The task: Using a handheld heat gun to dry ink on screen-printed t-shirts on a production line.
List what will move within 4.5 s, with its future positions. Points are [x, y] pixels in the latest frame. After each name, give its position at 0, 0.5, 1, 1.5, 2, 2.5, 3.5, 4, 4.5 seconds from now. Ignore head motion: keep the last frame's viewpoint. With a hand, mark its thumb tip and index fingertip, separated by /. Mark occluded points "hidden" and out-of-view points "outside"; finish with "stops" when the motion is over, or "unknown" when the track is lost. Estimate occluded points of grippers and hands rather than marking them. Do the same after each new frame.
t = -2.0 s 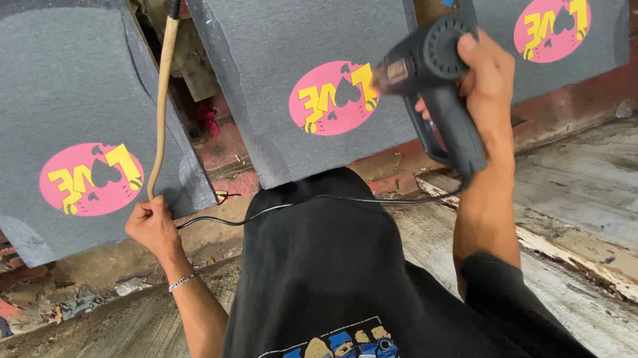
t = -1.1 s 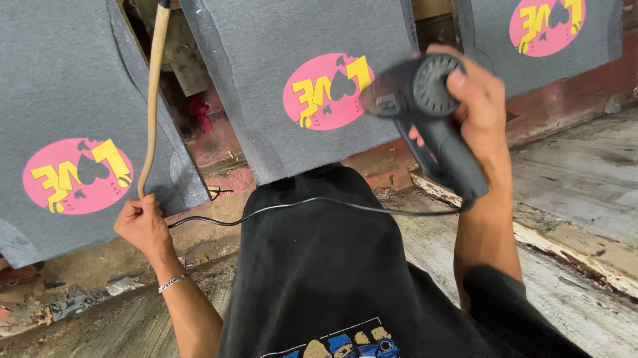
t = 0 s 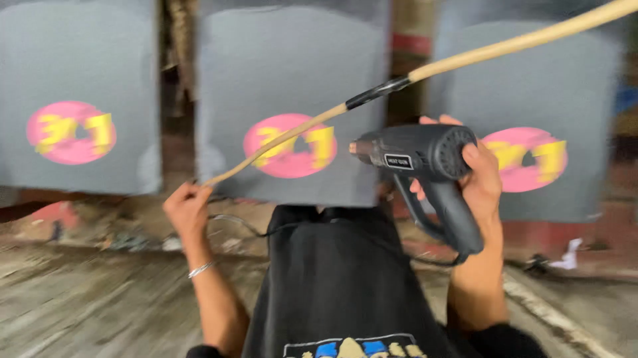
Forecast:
black heat gun: [431, 167] [256, 153] [263, 146] [284, 147] [266, 155] [303, 144] [242, 147] [284, 134] [254, 138]
tan power cable with black tape: [344, 107] [203, 97] [229, 83] [213, 76] [237, 93] [225, 98] [225, 104] [234, 107] [244, 107]
left hand: [212, 186]/[204, 193] [136, 172]/[128, 185] [133, 162]/[102, 141] [127, 154]/[106, 135] [141, 166]/[124, 163] [99, 163]/[109, 161] [107, 157]/[107, 162] [118, 160]/[119, 181] [122, 160]/[117, 182]
right hand: [467, 147]/[440, 120] [253, 129]/[266, 113] [263, 131]/[282, 109] [286, 138]/[308, 104] [267, 136]/[285, 117] [306, 136]/[319, 123] [237, 124]/[259, 121] [298, 112]/[305, 120] [257, 115]/[270, 113]

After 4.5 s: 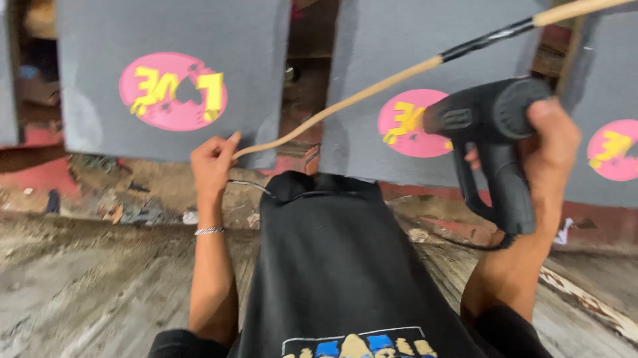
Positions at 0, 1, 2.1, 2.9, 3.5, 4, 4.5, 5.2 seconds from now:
black heat gun: [488, 127] [489, 115] [479, 108] [550, 116] [544, 130] [564, 134] [551, 164] [542, 176]
tan power cable with black tape: [384, 85] [382, 82] [365, 87] [348, 77] [333, 79] [328, 75] [324, 76] [321, 78]
left hand: [237, 134]/[231, 159] [238, 136]/[234, 160] [233, 134]/[230, 138] [230, 133]/[230, 139] [228, 132]/[225, 148] stops
right hand: [533, 106]/[507, 102] [529, 98]/[511, 91] [517, 95]/[493, 87] [603, 101]/[570, 106] [601, 109]/[562, 114] [615, 122]/[581, 127] [599, 153]/[569, 139] [593, 166]/[566, 140]

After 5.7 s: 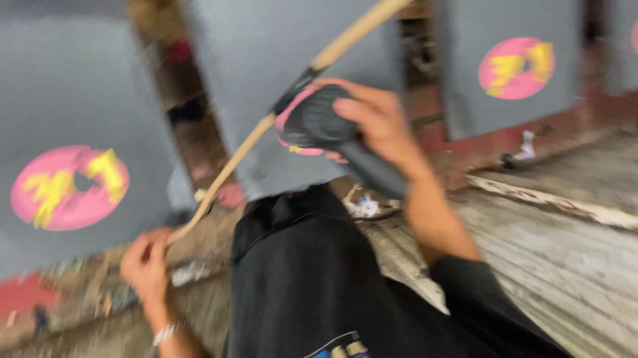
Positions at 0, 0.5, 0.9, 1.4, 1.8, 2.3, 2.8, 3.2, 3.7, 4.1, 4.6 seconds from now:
black heat gun: [329, 127] [265, 136] [19, 229] outside outside outside outside outside outside outside outside
tan power cable with black tape: [267, 123] [211, 127] [112, 181] [56, 183] [53, 172] [78, 180] [65, 176] [65, 182] [73, 179] stops
left hand: [164, 234]/[167, 240] [98, 227]/[88, 227] outside outside outside outside outside outside outside stops
right hand: [343, 103]/[327, 81] [290, 111]/[257, 103] [1, 212]/[17, 175] outside outside outside outside outside outside outside outside

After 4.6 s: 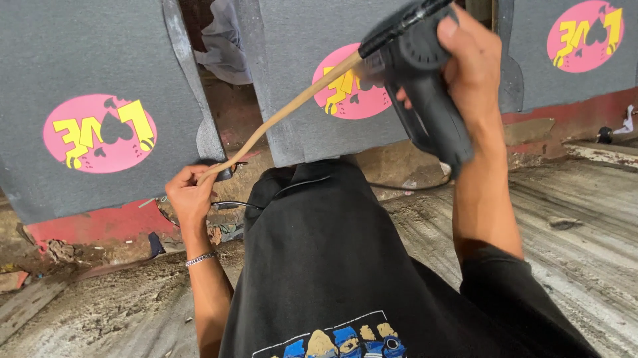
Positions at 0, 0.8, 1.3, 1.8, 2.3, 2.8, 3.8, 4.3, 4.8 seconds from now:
black heat gun: [411, 62] [451, 58] [469, 50] [477, 58] [492, 73] [487, 84] [392, 85] [524, 81] outside
tan power cable with black tape: [319, 85] [301, 84] [297, 85] [293, 84] [294, 84] [286, 87] [291, 83] [394, 45] [566, 34]
left hand: [214, 170]/[212, 170] [211, 171]/[210, 171] [210, 172]/[210, 170] [209, 174]/[209, 172] [211, 172]/[210, 171] [210, 172]/[209, 173] [212, 170]/[211, 168] [278, 179]/[277, 185] [489, 185]/[472, 187]
right hand: [438, 26]/[421, 34] [494, 20]/[471, 34] [514, 17]/[487, 41] [526, 30]/[499, 46] [539, 45]/[506, 58] [532, 60]/[500, 64] [410, 51]/[383, 48] [603, 66]/[566, 39] outside

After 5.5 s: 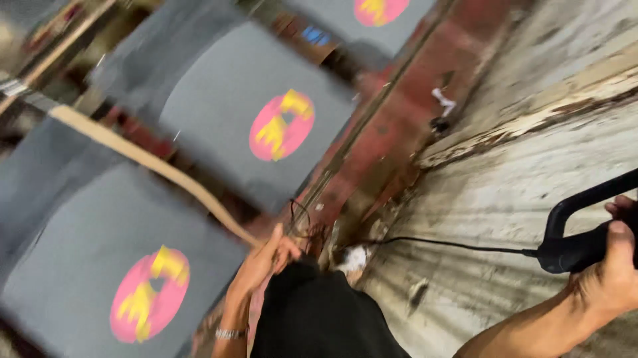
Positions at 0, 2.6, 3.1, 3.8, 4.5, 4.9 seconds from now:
black heat gun: [598, 237] outside outside outside outside outside
tan power cable with black tape: [145, 157] outside outside outside outside outside
left hand: [280, 225]/[295, 262] outside outside outside outside outside
right hand: [612, 226]/[621, 216] outside unknown

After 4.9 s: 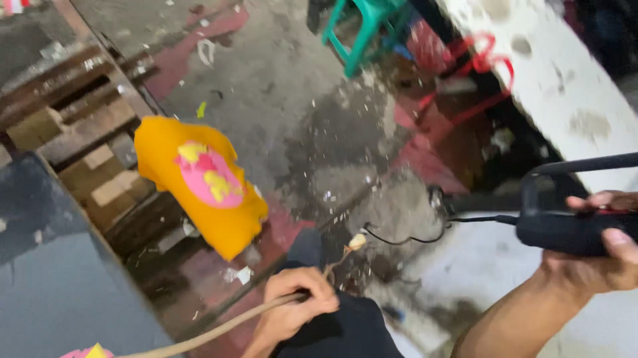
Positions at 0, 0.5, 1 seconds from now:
black heat gun: [588, 224] outside outside
tan power cable with black tape: [209, 336] [102, 102] outside
left hand: [336, 298]/[326, 300] [238, 54]/[246, 70] outside
right hand: [614, 240]/[614, 210] outside outside

